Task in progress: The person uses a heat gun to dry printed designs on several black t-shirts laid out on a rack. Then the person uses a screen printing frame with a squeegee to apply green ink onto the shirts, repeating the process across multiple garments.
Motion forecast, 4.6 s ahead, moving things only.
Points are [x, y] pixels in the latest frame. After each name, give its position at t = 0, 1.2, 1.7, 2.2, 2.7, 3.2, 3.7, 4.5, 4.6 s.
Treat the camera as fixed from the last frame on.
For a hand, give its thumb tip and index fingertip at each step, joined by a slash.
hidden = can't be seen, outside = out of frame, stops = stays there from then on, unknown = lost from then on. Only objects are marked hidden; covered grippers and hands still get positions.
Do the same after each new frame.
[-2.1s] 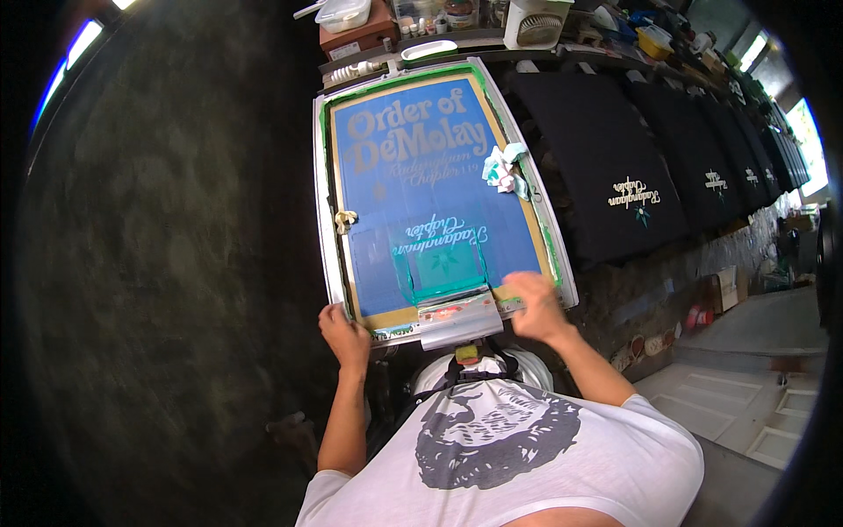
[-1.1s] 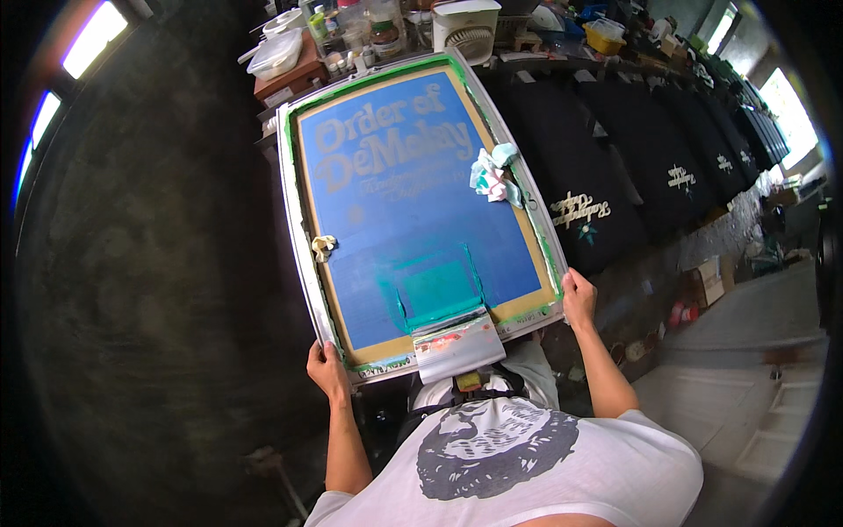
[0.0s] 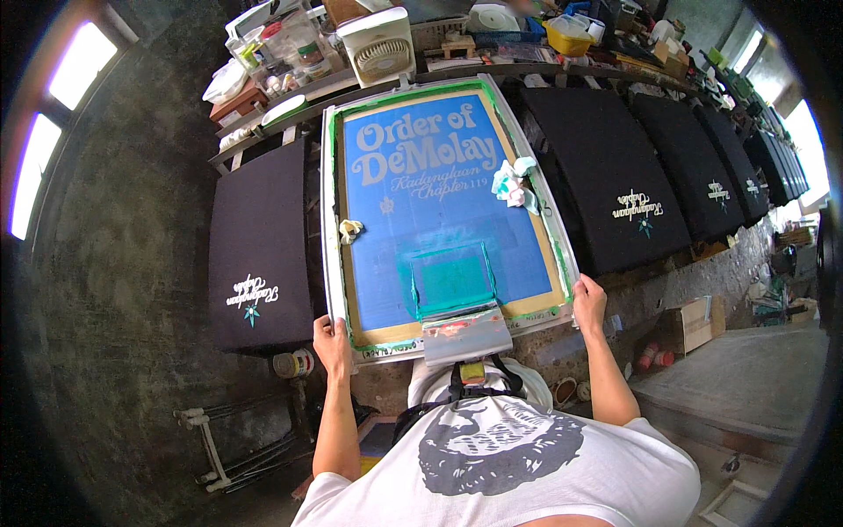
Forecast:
screen printing frame with blue mesh: [440, 207] [439, 196] [439, 196] [439, 196] [439, 196] [439, 196] [441, 204] [453, 186] [457, 184]
metal-handled squeegee: [466, 335] [461, 309] [451, 260] [449, 256] [449, 241] [463, 309] [470, 323] [497, 323] [501, 320]
left hand: [337, 318]/[332, 318] [429, 326]/[438, 305] [422, 268]/[426, 262] [422, 264]/[425, 259] [423, 247]/[426, 240] [431, 319]/[439, 303] [348, 321]/[340, 302] [363, 312]/[356, 304] [366, 310]/[358, 303]
right hand: [580, 279]/[578, 276] [493, 305]/[486, 296] [484, 255]/[480, 253] [483, 251]/[478, 250] [480, 236]/[474, 234] [494, 297]/[489, 295] [545, 299]/[540, 272] [599, 259]/[600, 253] [602, 259]/[602, 253]

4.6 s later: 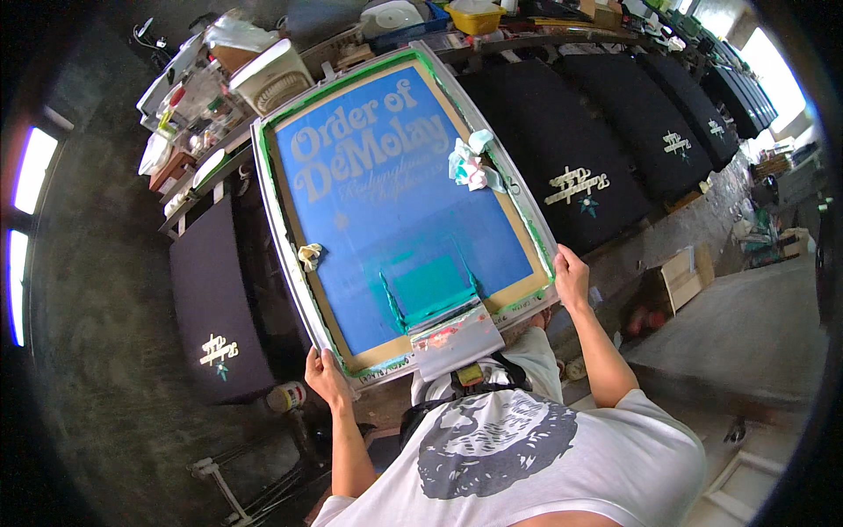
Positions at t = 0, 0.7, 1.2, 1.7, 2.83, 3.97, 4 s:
screen printing frame with blue mesh: [390, 204] [577, 153] [573, 143] stops
metal-handled squeegee: [456, 340] [646, 254] [648, 235] [645, 235] [639, 223] [633, 216] [635, 212]
left hand: [326, 351]/[318, 344] [556, 260]/[541, 259] [562, 239]/[544, 239] [559, 242]/[541, 233] [630, 223]/[634, 214] [635, 230]/[638, 218] [639, 229]/[641, 218]
right hand: [558, 255]/[559, 247] [690, 202]/[686, 198] [686, 186]/[683, 180] [677, 183]/[678, 172] [662, 201]/[660, 199] [650, 188]/[648, 189] [652, 188]/[651, 189]

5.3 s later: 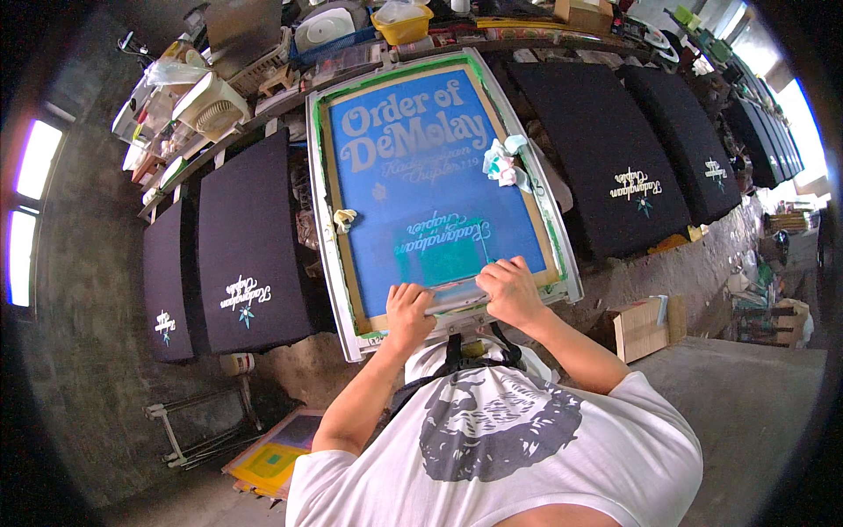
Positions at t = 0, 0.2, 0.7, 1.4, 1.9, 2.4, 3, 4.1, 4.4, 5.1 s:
screen printing frame with blue mesh: [429, 187] [429, 187] [426, 185] [466, 161] [606, 148] [641, 148] [645, 139] [663, 140] stops
metal-handled squeegee: [457, 298] [463, 313] [466, 313] [518, 303] [653, 270] [672, 259] [670, 248] [674, 239] [662, 193] [655, 183]
left hand: [427, 310]/[431, 296] [434, 335]/[442, 317] [340, 309]/[337, 305] [382, 298]/[381, 290] [570, 270]/[560, 264] [609, 250]/[598, 246] [609, 230]/[602, 232] [673, 252]/[678, 234] [659, 199]/[662, 189] [648, 191]/[652, 180]
right hand: [491, 289]/[489, 288] [499, 311]/[490, 301] [567, 257]/[573, 246] [617, 234]/[617, 227] [705, 215]/[702, 209] [715, 214]/[712, 211] [714, 206]/[710, 202] [698, 233]/[697, 225] [685, 188]/[686, 187] [681, 179]/[677, 176]

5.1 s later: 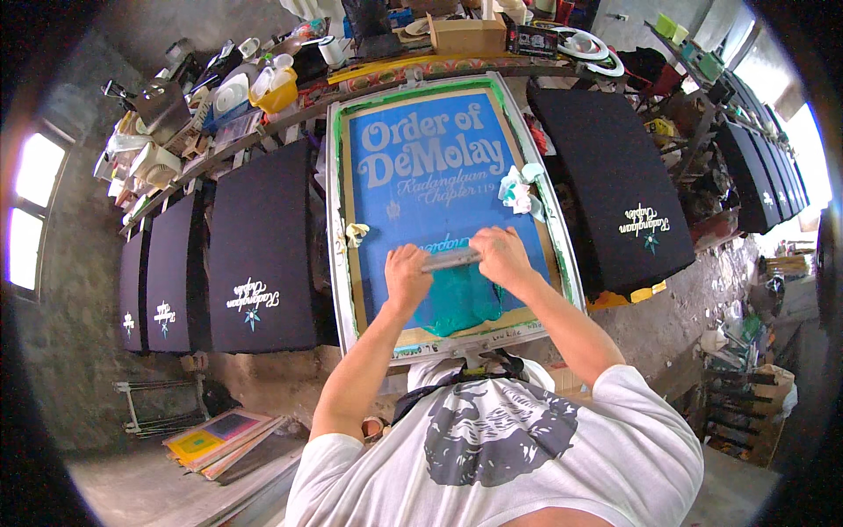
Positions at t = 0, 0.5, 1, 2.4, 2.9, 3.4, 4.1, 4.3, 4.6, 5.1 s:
screen printing frame with blue mesh: [443, 206] [443, 206] [443, 206] [467, 209] [595, 186] [666, 196] [662, 179] stops
metal-handled squeegee: [452, 260] [452, 253] [465, 320] [491, 357] [615, 326] [683, 309] [685, 283] [684, 281] [677, 284] [694, 280]
left hand: [423, 273]/[428, 259] [424, 270]/[429, 252] [433, 335]/[439, 319] [357, 331]/[358, 328] [497, 307]/[492, 304] [607, 299]/[603, 303] [612, 269]/[609, 279] [611, 266]/[607, 277] [604, 271]/[598, 280] [676, 305]/[683, 280]
right hand: [485, 255]/[477, 251] [484, 254]/[479, 249] [498, 318]/[491, 311] [608, 298]/[602, 308] [687, 277]/[683, 285] [723, 268]/[719, 274] [721, 248]/[718, 251] [720, 246]/[716, 248] [714, 250]/[712, 256] [710, 288]/[707, 273]

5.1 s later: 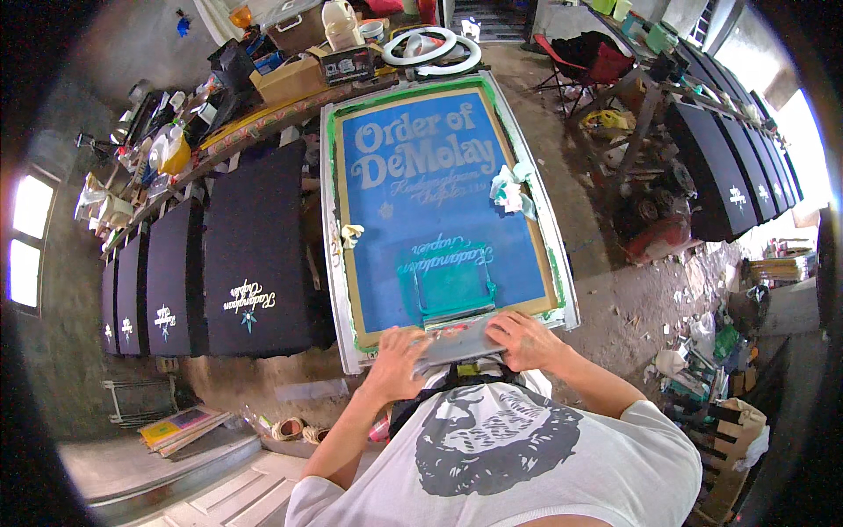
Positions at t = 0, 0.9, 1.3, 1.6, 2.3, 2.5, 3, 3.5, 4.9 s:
screen printing frame with blue mesh: [437, 208] [437, 208] [437, 208] [437, 208] [437, 208] [437, 208] [437, 208] [442, 209] [482, 191]
metal-handled squeegee: [460, 341] [458, 307] [444, 260] [455, 321] [448, 264] [450, 273] [457, 327] [466, 342] [480, 348]
left hand: [415, 370]/[426, 341] [431, 317]/[439, 304] [420, 272]/[425, 257] [431, 327]/[436, 316] [421, 270]/[427, 258] [422, 283]/[429, 269] [430, 338]/[436, 318] [364, 336]/[359, 319] [350, 300]/[355, 295]
right hand: [508, 351]/[490, 332] [488, 298]/[484, 295] [476, 259]/[469, 252] [490, 313]/[480, 307] [480, 261]/[471, 253] [481, 268]/[470, 260] [490, 321]/[481, 311] [529, 327]/[526, 301] [603, 321]/[608, 314]

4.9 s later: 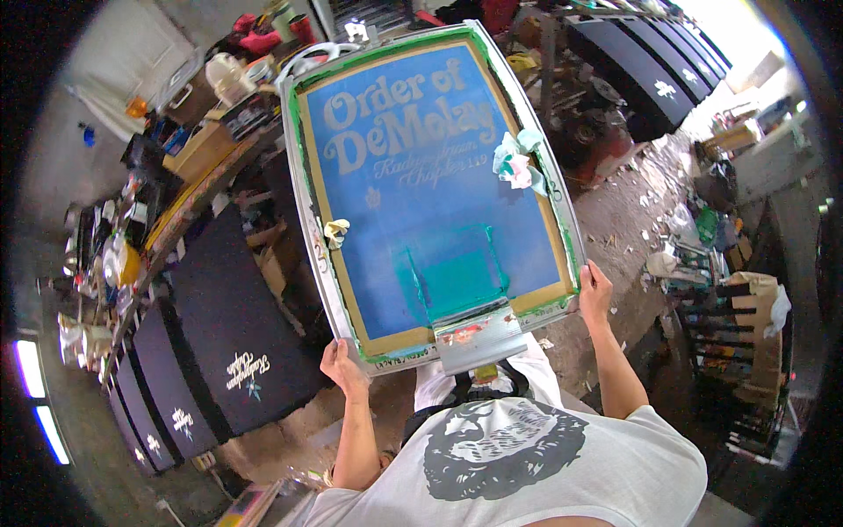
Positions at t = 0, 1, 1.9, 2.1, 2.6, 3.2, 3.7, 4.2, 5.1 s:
screen printing frame with blue mesh: [424, 190] [724, 210] [708, 138] [703, 138] [703, 145] [699, 141] [703, 144] [713, 142] [713, 142]
metal-handled squeegee: [478, 339] [721, 298] [731, 219] [730, 211] [729, 206] [724, 204] [723, 208] [729, 200] [717, 172]
left hand: [341, 341]/[343, 335] [681, 255]/[675, 253] [702, 214]/[704, 219] [708, 228]/[710, 232] [714, 237]/[715, 241] [708, 230]/[709, 237] [709, 232]/[710, 238] [740, 213]/[740, 200] [721, 182]/[721, 175]
right hand: [584, 268]/[587, 259] [748, 296]/[747, 292] [744, 193]/[742, 189] [737, 174]/[734, 171] [730, 162]/[726, 159] [726, 159]/[721, 156] [727, 163]/[725, 156] [739, 197]/[737, 189] [726, 165]/[724, 163]

